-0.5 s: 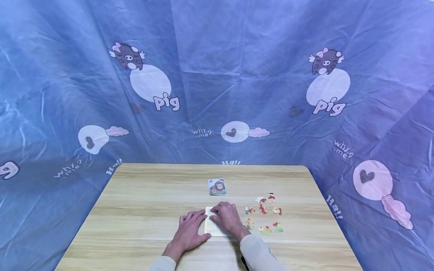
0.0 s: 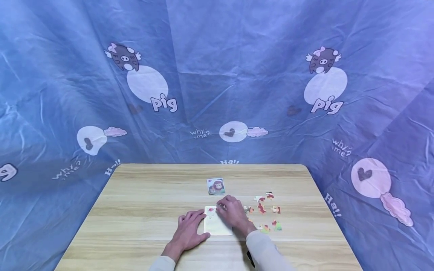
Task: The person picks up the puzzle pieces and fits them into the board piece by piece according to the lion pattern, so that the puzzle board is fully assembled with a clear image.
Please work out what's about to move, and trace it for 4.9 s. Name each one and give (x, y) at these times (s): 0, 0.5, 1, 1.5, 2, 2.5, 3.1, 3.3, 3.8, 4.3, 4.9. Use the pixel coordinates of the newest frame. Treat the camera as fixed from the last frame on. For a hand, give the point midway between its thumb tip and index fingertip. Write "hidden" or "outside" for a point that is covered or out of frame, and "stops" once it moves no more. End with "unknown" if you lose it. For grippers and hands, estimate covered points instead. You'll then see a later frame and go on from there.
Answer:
pale puzzle edge piece with brown mane patch: (259, 199) (259, 199) (259, 199) (259, 199) (259, 199) (259, 200) (259, 201) (259, 200) (258, 199) (247, 199) (238, 202)
right hand: (221, 209) (229, 202) (242, 197) (254, 198) (262, 200) (262, 201) (264, 202) (264, 202) (263, 200) (252, 200) (244, 204)

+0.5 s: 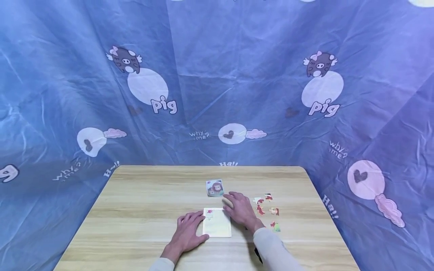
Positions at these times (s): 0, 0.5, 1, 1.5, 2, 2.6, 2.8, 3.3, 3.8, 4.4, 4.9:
pale puzzle edge piece with brown mane patch: (258, 200) (258, 200) (258, 200) (258, 200) (257, 201) (258, 202) (258, 201) (256, 200) (245, 200) (237, 203) (230, 207)
right hand: (228, 203) (241, 199) (253, 199) (260, 201) (261, 202) (263, 204) (262, 203) (262, 201) (250, 201) (243, 205) (236, 208)

